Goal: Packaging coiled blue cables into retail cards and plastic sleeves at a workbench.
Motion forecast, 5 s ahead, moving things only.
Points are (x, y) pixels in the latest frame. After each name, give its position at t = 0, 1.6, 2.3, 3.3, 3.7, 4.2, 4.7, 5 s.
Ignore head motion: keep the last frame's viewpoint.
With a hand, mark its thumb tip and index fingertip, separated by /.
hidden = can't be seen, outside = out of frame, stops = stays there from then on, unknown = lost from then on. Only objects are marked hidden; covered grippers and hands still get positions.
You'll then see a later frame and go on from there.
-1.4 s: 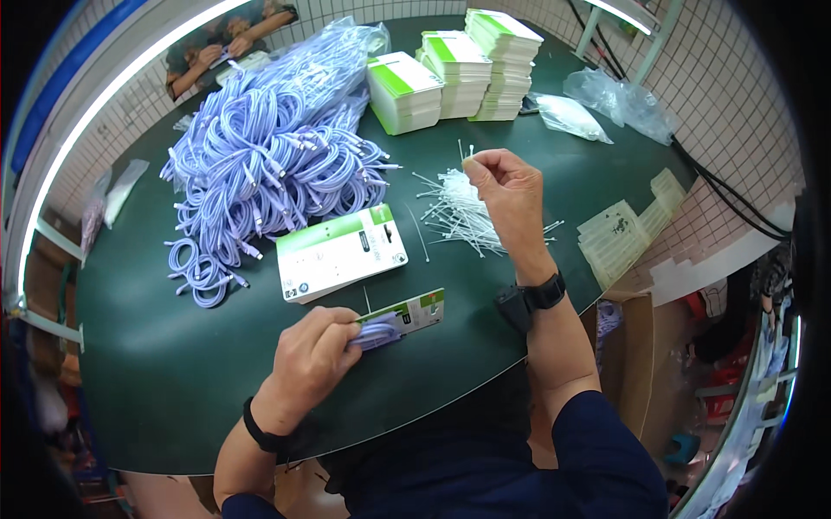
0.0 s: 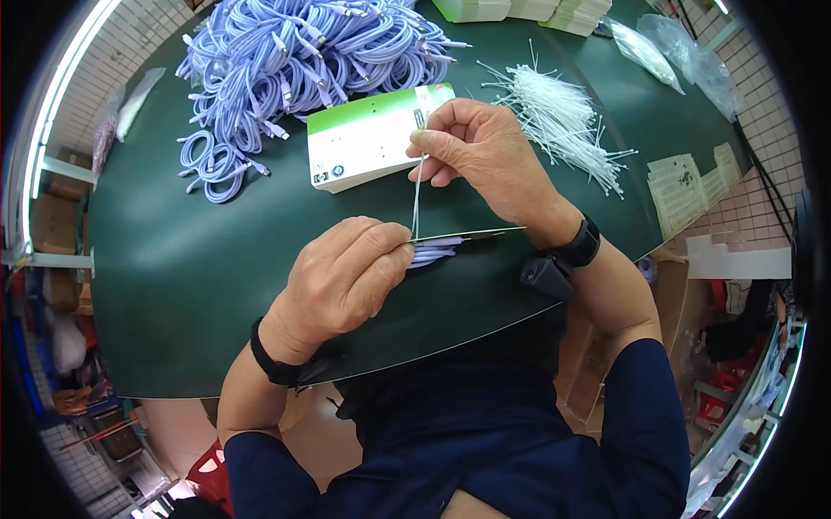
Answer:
green and white retail card with coiled blue cable: (435, 247) (439, 253) (450, 254) (450, 248) (415, 259) (413, 263) (402, 262) (407, 267)
white zip tie: (419, 175) (418, 192) (432, 250) (416, 213) (410, 198) (419, 204) (385, 185) (386, 206)
left hand: (402, 266)/(401, 250) (403, 265)/(402, 257) (409, 264)/(409, 254) (409, 247)/(400, 239) (399, 240)/(392, 223) (399, 240)/(390, 221) (377, 238)/(371, 228) (380, 238)/(373, 232)
right hand: (420, 134)/(420, 143) (412, 157)/(414, 160) (418, 202)/(415, 215) (428, 210)/(419, 208) (417, 209)/(403, 189) (408, 223)/(407, 207) (379, 207)/(386, 198) (384, 226)/(388, 205)

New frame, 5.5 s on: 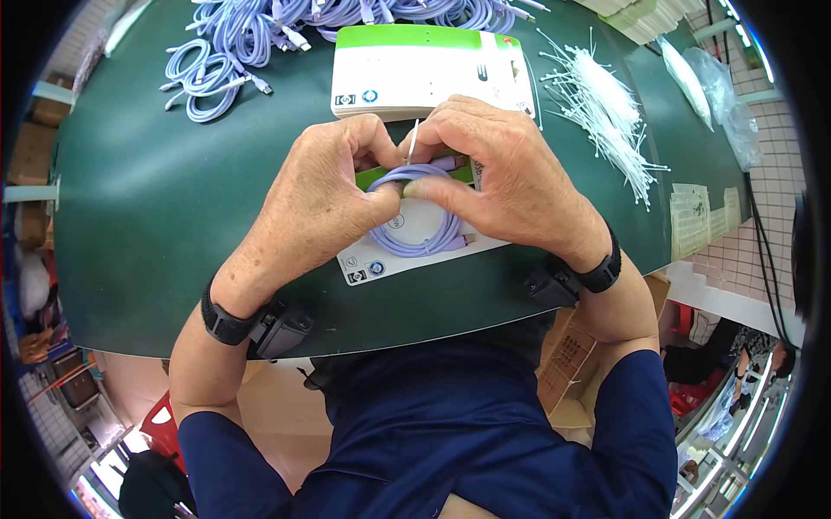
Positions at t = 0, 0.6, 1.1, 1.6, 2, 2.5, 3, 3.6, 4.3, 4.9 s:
green and white retail card with coiled blue cable: (426, 221) (433, 235) (434, 235) (425, 226) (411, 214) (408, 212) (412, 213) (418, 215) (400, 222) (416, 198)
white zip tie: (413, 145) (413, 149) (418, 144) (428, 170) (429, 221) (434, 188) (428, 191) (415, 175) (373, 178) (383, 164)
left hand: (389, 189)/(383, 178) (396, 201)/(395, 186) (399, 202)/(397, 186) (400, 188)/(400, 172) (383, 184)/(389, 170) (381, 185)/(385, 169) unknown
right hand: (419, 178)/(422, 155) (416, 150)/(424, 142) (420, 143)/(428, 134) (430, 178)/(404, 161) (437, 218)/(406, 207) (443, 197)/(430, 196) (432, 206)/(431, 211) (436, 205)/(419, 205) (393, 214)/(379, 198) (490, 132)/(482, 113)

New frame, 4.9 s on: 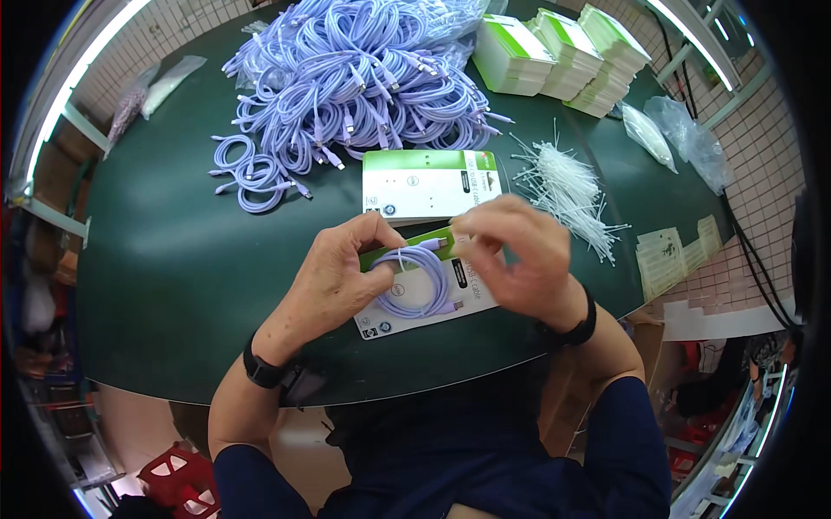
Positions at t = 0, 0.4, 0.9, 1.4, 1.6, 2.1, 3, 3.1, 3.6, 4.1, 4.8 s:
green and white retail card with coiled blue cable: (423, 283) (449, 302) (445, 265) (460, 302) (464, 363) (464, 306) (455, 291) (458, 287) (415, 207) (424, 216) (418, 225)
white zip tie: (400, 259) (412, 284) (372, 251) (438, 256) (459, 328) (446, 279) (439, 253) (443, 247) (364, 213) hidden hidden
left hand: (390, 268)/(397, 256) (397, 289)/(409, 270) (380, 249)/(385, 231) (415, 296)/(442, 273) (430, 336)/(468, 319) (421, 309)/(453, 296) (430, 309)/(454, 276) (432, 297)/(456, 269) (386, 224)/(377, 204) (393, 216)/(401, 202) (420, 229)/(423, 204)
right hand: (469, 237)/(463, 227) (465, 262)/(450, 243) (434, 267)/(426, 235) (449, 251)/(452, 250) (468, 199)/(463, 199) (452, 260)/(452, 272) (437, 260)/(446, 258) (435, 254)/(446, 253) (483, 190)/(468, 181) (443, 235)/(419, 215) (432, 246)/(412, 215)

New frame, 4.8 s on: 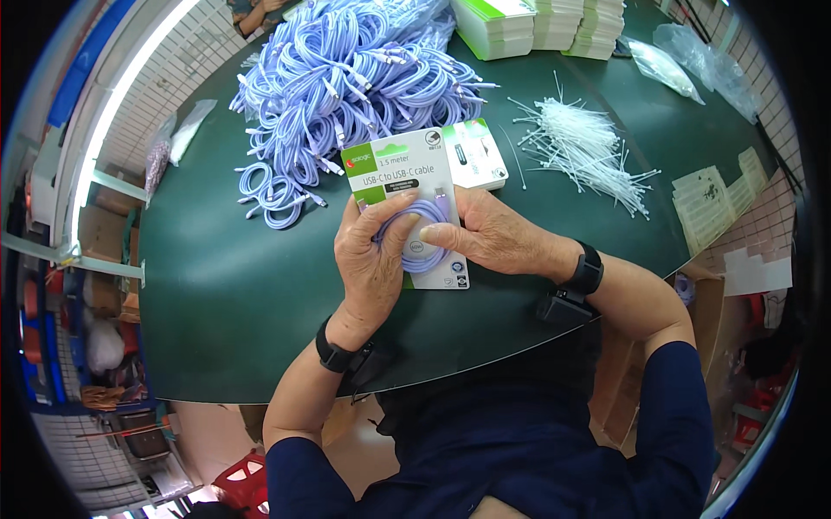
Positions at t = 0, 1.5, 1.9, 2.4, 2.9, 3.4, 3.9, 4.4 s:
green and white retail card with coiled blue cable: (410, 214) (416, 207) (412, 222) (411, 220) (408, 173) (439, 248) (441, 275) (445, 266)
left hand: (415, 217)/(410, 193) (398, 210)/(389, 185) (418, 224)/(417, 196) (413, 219)/(410, 193) (394, 220)/(377, 178) (410, 256)/(410, 235) (419, 265)/(421, 255) (432, 264)/(425, 227)
right hand: (422, 232)/(406, 206) (428, 218)/(413, 199) (427, 235)/(410, 215) (423, 228)/(411, 210) (430, 180)/(420, 166) (437, 189)/(426, 148) (451, 261)/(441, 232) (451, 267)/(442, 232)

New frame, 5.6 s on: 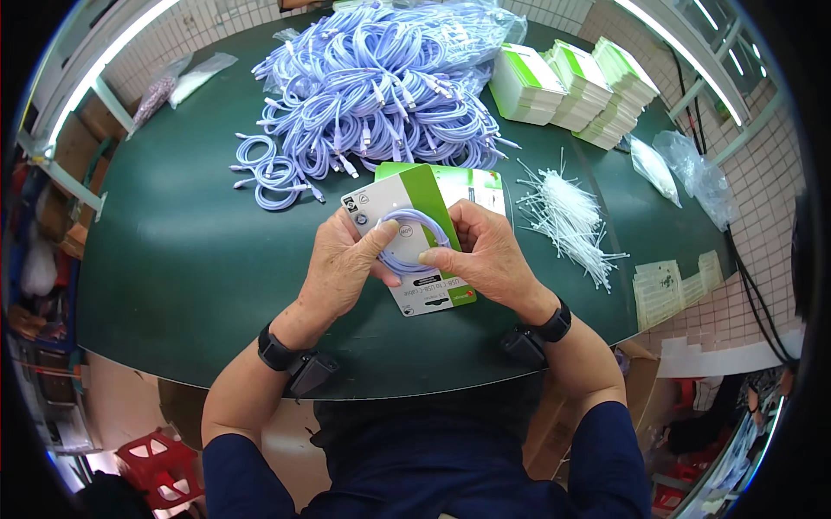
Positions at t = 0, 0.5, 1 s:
green and white retail card with coiled blue cable: (413, 241) (396, 230) (396, 226)
white zip tie: (509, 212) (509, 212) (493, 206)
left hand: (390, 224)/(391, 212) (366, 216)/(372, 197) (368, 220)/(378, 199)
right hand: (424, 257)/(433, 233) (518, 201)/(522, 199) (496, 211)/(502, 214)

